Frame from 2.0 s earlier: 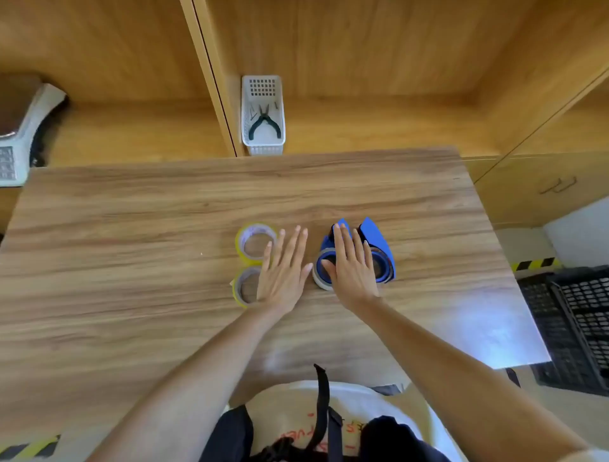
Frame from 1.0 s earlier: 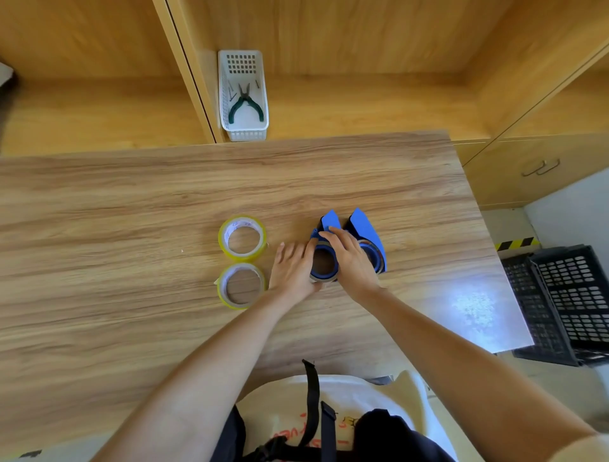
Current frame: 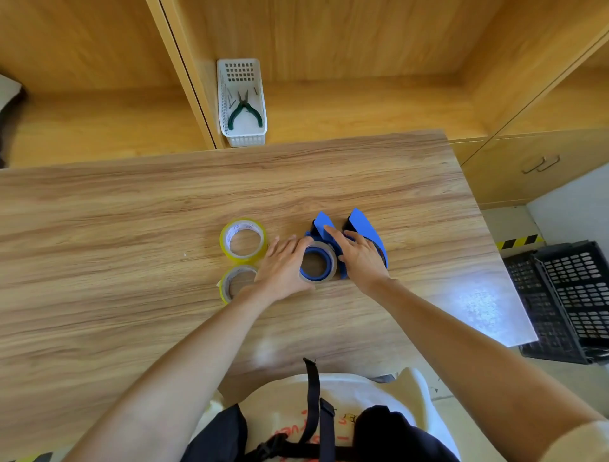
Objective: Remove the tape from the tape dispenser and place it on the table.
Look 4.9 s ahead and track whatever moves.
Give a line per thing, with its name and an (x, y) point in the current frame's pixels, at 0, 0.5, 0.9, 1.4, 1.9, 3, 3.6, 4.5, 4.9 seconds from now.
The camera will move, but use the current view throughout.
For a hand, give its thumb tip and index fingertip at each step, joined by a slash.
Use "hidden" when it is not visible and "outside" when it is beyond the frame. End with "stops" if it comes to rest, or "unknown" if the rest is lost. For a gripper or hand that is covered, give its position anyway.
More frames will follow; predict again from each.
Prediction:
pale used-up tape roll: (317, 262) (298, 317) (277, 325) stops
red-printed used-up tape roll: (369, 258) (369, 258) (369, 258) (369, 258) (367, 258) (367, 259) (374, 258) (302, 295) (280, 326)
blue tape dispenser: (366, 240) (366, 240) (366, 240) (360, 243) (363, 242) (366, 244) (371, 242) (376, 250) (375, 247)
left hand: (315, 287)/(310, 237) (300, 348)/(294, 293) (280, 366)/(272, 308) (322, 303)/(316, 253) (364, 273)/(353, 233) (371, 277)/(362, 235) (385, 278)/(368, 242) (308, 324)/(298, 271) (286, 353)/(280, 299)
right hand: (351, 257)/(333, 221) (349, 263)/(318, 236) (351, 269)/(322, 256) (371, 254)/(360, 222) (382, 260)/(374, 227) (390, 245)/(388, 231) (400, 248)/(391, 221) (363, 251)/(356, 262) (344, 258)/(344, 270)

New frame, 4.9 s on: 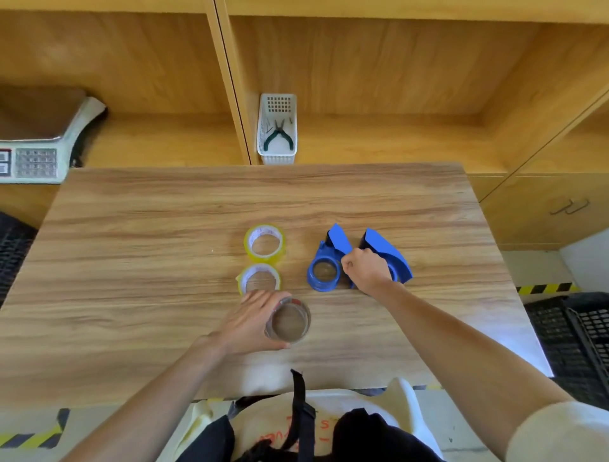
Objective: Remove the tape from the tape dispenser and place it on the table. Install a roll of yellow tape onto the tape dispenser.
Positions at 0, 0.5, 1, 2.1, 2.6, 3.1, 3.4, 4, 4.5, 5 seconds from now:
yellow tape roll: (259, 282) (259, 282) (261, 283) (327, 263) (326, 271) stops
left hand: (291, 344)/(291, 294) (288, 338)/(288, 288) (260, 274)/(265, 260) (315, 244)/(326, 239) (316, 252)/(324, 249) (314, 255)/(323, 250) (314, 255)/(322, 245) (315, 292)/(313, 248) (308, 271)/(300, 234) (264, 259)/(265, 251)
right hand: (353, 265)/(352, 276) (356, 264)/(350, 276) (355, 263)/(346, 247) (373, 260)/(356, 260) (370, 252)/(360, 263) (360, 251)/(350, 260) (356, 251)/(345, 259) (352, 262)/(346, 242) (361, 266)/(346, 245) (370, 266)/(356, 256)

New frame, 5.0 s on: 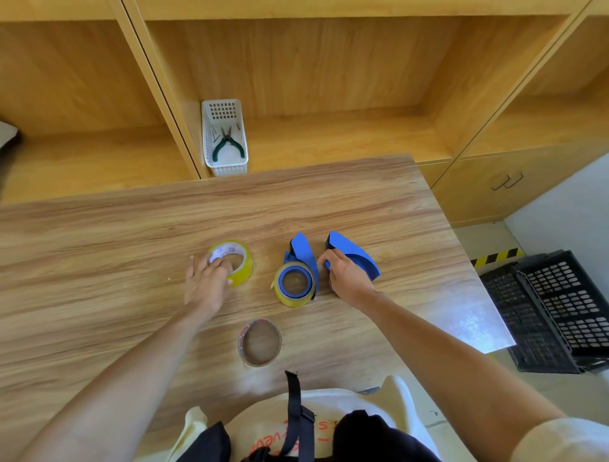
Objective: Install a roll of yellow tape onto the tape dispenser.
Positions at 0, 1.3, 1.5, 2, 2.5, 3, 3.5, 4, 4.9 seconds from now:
yellow tape roll: (230, 263) (366, 262) (358, 268) (351, 268) (355, 272) (347, 272) (351, 277) (347, 278) (354, 273)
left hand: (227, 279)/(228, 271) (355, 266)/(357, 261) (359, 268)/(348, 256) (338, 245)/(348, 243) (342, 244)/(348, 247) (361, 304)/(342, 244) (363, 303)/(341, 249) (360, 302)/(335, 251) (345, 266)/(326, 241)
right hand: (338, 270)/(323, 262) (383, 249)/(384, 250) (373, 252)/(374, 256) (362, 252)/(359, 249) (366, 253)/(365, 252) (357, 253)/(362, 253) (356, 258)/(361, 247) (376, 247)/(372, 244) (366, 245)/(349, 228)

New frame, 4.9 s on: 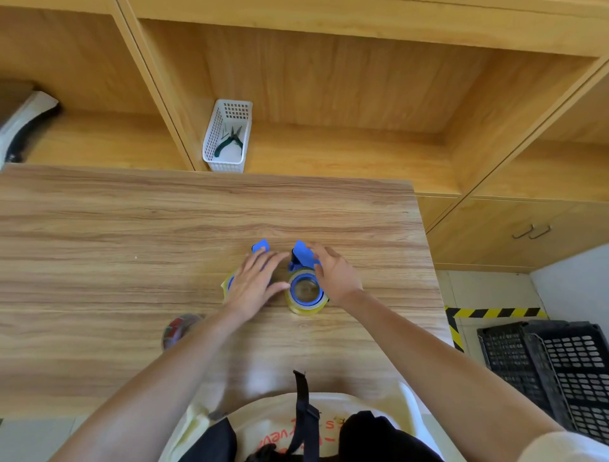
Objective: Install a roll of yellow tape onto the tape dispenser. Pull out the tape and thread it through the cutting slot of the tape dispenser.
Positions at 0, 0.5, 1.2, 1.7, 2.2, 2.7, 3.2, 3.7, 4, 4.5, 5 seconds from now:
yellow tape roll: (243, 287) (243, 287) (242, 287) (243, 287) (228, 261) (210, 249) (186, 260) (182, 263) (181, 264) (193, 270) (184, 271)
blue tape dispenser: (255, 267) (253, 271) (251, 271) (250, 271) (246, 248) (226, 240) (194, 245) (191, 246) (192, 247) (199, 260) (188, 252)
left hand: (291, 282)/(283, 253) (207, 283)/(220, 276) (200, 275)/(213, 276) (214, 286)/(223, 281) (225, 290)/(231, 271) (205, 254)/(222, 253) (204, 266)/(209, 263) (189, 254)/(198, 273) (189, 257)/(197, 276) (203, 264)/(209, 274) (190, 268)/(199, 277)
right hand: (320, 265)/(309, 244) (271, 270)/(254, 268) (254, 271)/(249, 261) (258, 277)/(260, 235) (248, 255)/(264, 225) (244, 235)/(258, 214) (208, 245)/(211, 234) (216, 234)/(220, 238) (214, 240)/(218, 237) (220, 242)/(221, 247) (223, 243)/(228, 250)

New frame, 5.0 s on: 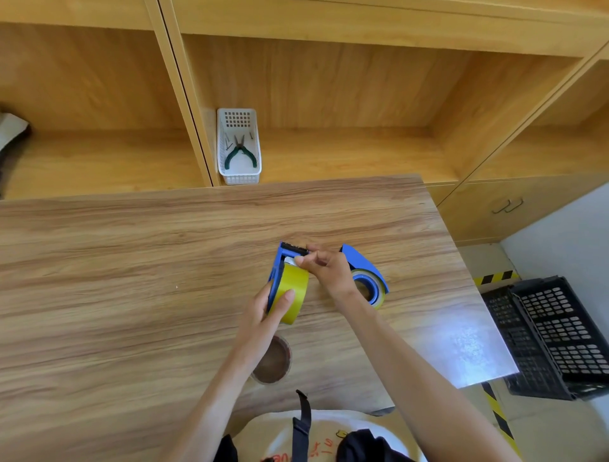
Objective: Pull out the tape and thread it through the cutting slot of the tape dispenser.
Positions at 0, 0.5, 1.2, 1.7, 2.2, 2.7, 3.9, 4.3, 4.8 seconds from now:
yellow tape roll: (290, 293) (287, 296) (280, 296) (277, 295) (279, 296) (284, 298) (291, 302) stops
blue tape dispenser: (288, 273) (287, 269) (277, 265) (275, 264) (278, 265) (283, 269) (287, 272) stops
left hand: (294, 290)/(299, 297) (291, 286)/(292, 298) (281, 269)/(286, 290) (280, 277)/(284, 298) (277, 267)/(290, 291) (286, 283)/(297, 291) (297, 274)/(291, 292) (302, 284)/(302, 290) (300, 277)/(303, 292)
right hand: (295, 259)/(297, 264) (293, 260)/(297, 268) (292, 256)/(285, 261) (282, 271)/(289, 266) (291, 259)/(299, 265) (296, 256)/(304, 263) (301, 242)/(307, 247) (305, 242)/(310, 247) (304, 235)/(314, 240)

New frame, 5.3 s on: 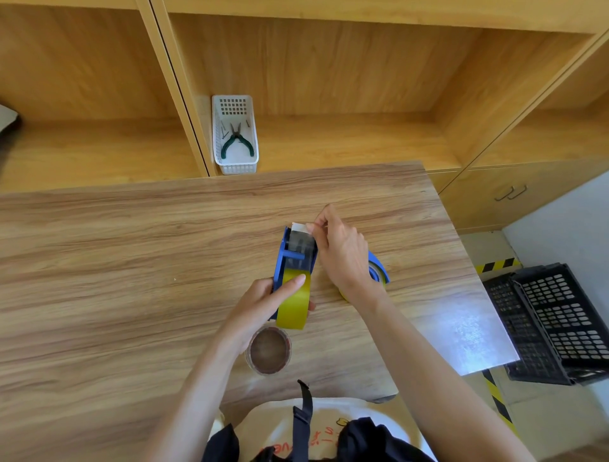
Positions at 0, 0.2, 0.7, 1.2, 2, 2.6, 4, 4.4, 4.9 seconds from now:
yellow tape roll: (294, 299) (293, 300) (294, 304) (296, 305) (290, 306) (284, 306) (288, 289) (299, 284) (300, 284)
blue tape dispenser: (294, 270) (294, 270) (297, 272) (297, 273) (298, 274) (296, 274) (295, 261) (304, 259) (304, 264)
left hand: (310, 272)/(304, 293) (304, 272)/(306, 292) (300, 309)/(309, 293) (305, 296)/(306, 299) (296, 289)/(312, 299) (295, 274)/(302, 308) (269, 256)/(283, 277) (285, 258)/(295, 269) (296, 277)/(284, 274)
right hand: (311, 220)/(321, 228) (310, 219)/(320, 226) (313, 217)/(321, 224) (321, 209)/(327, 213) (329, 213)/(329, 215) (326, 221)/(327, 226) (301, 242)/(297, 257) (299, 251)/(306, 245) (300, 255)/(311, 242)

